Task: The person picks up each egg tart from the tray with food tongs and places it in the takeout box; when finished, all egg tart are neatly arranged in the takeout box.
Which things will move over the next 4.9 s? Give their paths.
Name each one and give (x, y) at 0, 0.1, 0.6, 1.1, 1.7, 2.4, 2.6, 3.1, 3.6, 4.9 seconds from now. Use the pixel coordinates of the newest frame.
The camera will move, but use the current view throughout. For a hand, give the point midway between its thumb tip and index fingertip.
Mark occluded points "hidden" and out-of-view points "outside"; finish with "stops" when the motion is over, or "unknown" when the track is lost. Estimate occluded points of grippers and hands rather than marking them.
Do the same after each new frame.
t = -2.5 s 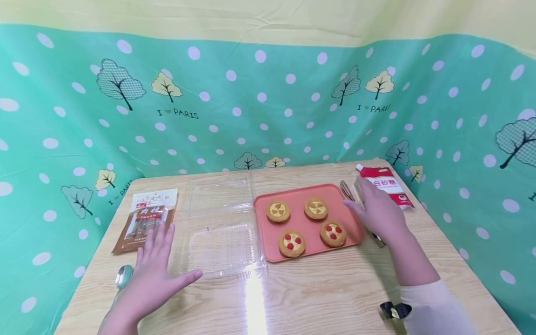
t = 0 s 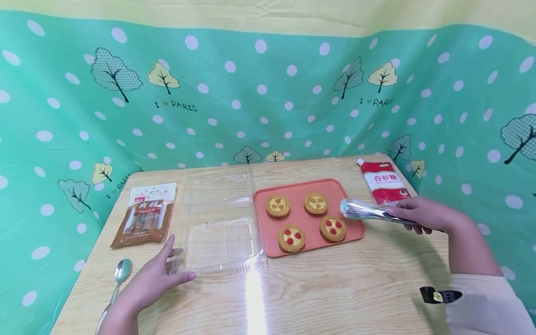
metal food tongs: (381, 215) (381, 217) (377, 228) (365, 231) (357, 224) (326, 210) (314, 208) (284, 205) (260, 207) (231, 219)
egg tart with red berries: (332, 229) (332, 229) (332, 229) (326, 229) (319, 220) (289, 207) (278, 207) (252, 205) (229, 210) (206, 228)
right hand: (394, 220) (395, 223) (389, 231) (380, 234) (374, 229) (339, 216) (329, 214) (303, 208) (276, 209) (246, 220)

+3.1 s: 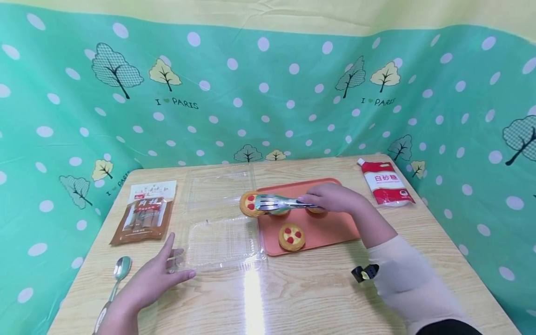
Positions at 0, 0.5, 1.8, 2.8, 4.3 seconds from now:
metal food tongs: (286, 204) (262, 206) (233, 217) (231, 222) (331, 194)
egg tart with red berries: (253, 204) (230, 209) (206, 226) (198, 228) (200, 228)
right hand: (304, 207) (277, 207) (247, 219) (243, 222) (347, 202)

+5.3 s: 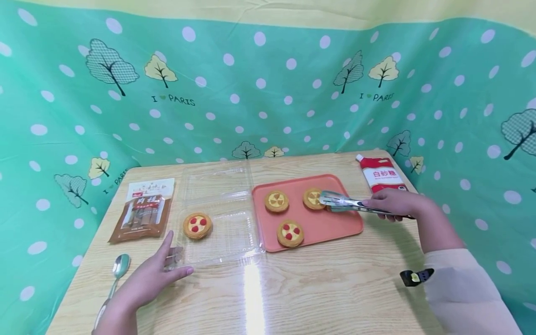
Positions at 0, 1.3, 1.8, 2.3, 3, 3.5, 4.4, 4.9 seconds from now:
metal food tongs: (356, 205) (346, 199) (345, 203) (342, 200) (318, 195) (289, 201) (253, 218) (254, 209)
egg tart with yellow fruit: (315, 199) (308, 196) (310, 197) (309, 195) (283, 191) (257, 202) (231, 225) (232, 221)
right hand: (369, 212) (359, 207) (357, 211) (354, 209) (333, 203) (307, 205) (272, 218) (268, 213)

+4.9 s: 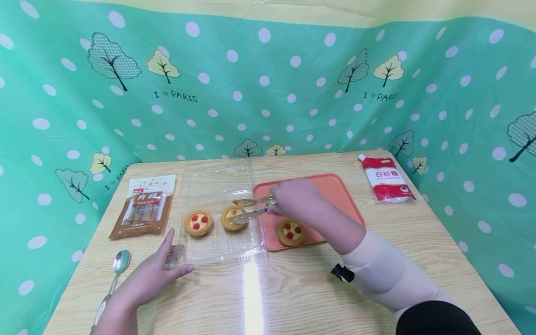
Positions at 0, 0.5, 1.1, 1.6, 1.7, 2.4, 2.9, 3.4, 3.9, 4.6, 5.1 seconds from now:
metal food tongs: (255, 207) (240, 215) (251, 214) (266, 190) (273, 185) (321, 187) (316, 199) (312, 201) (311, 200) (294, 195) (262, 207)
egg tart with yellow fruit: (278, 201) (278, 201) (278, 201) (278, 201) (278, 201) (278, 201) (278, 201) (279, 200) (279, 200) (261, 192) (228, 211)
right hand: (270, 211) (253, 215) (265, 215) (282, 196) (291, 190) (335, 193) (330, 202) (324, 203) (324, 203) (313, 198) (284, 206)

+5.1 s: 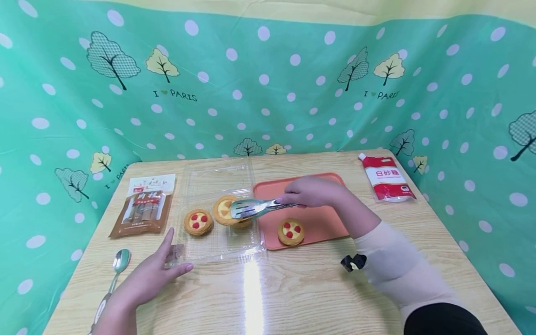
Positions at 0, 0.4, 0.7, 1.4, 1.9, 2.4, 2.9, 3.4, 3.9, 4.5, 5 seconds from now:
metal food tongs: (261, 207) (241, 226) (235, 232) (231, 234) (236, 228) (233, 231) (251, 210) (300, 193) (328, 213) (323, 223) (322, 218)
egg tart with yellow fruit: (226, 210) (208, 234) (205, 242) stops
right hand: (284, 206) (265, 221) (257, 228) (246, 230) (254, 223) (249, 227) (270, 210) (317, 197) (346, 214) (339, 223) (338, 218)

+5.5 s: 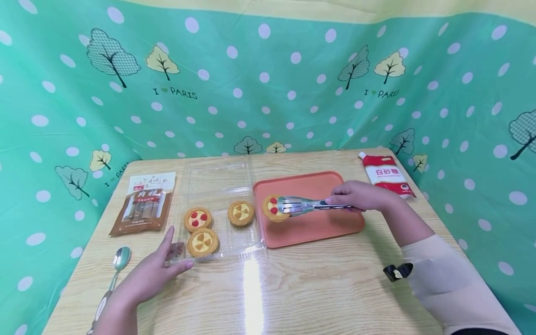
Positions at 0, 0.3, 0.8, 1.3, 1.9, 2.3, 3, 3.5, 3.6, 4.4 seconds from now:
metal food tongs: (312, 206) (296, 206) (274, 212) (262, 220) (259, 214) (257, 220) (257, 215) (260, 221) (260, 220) (323, 172)
egg tart with red berries: (276, 207) (260, 210) (241, 221) (235, 233) (241, 235) stops
right hand: (330, 207) (316, 207) (296, 210) (285, 216) (279, 215) (276, 220) (276, 215) (279, 220) (278, 220) (333, 185)

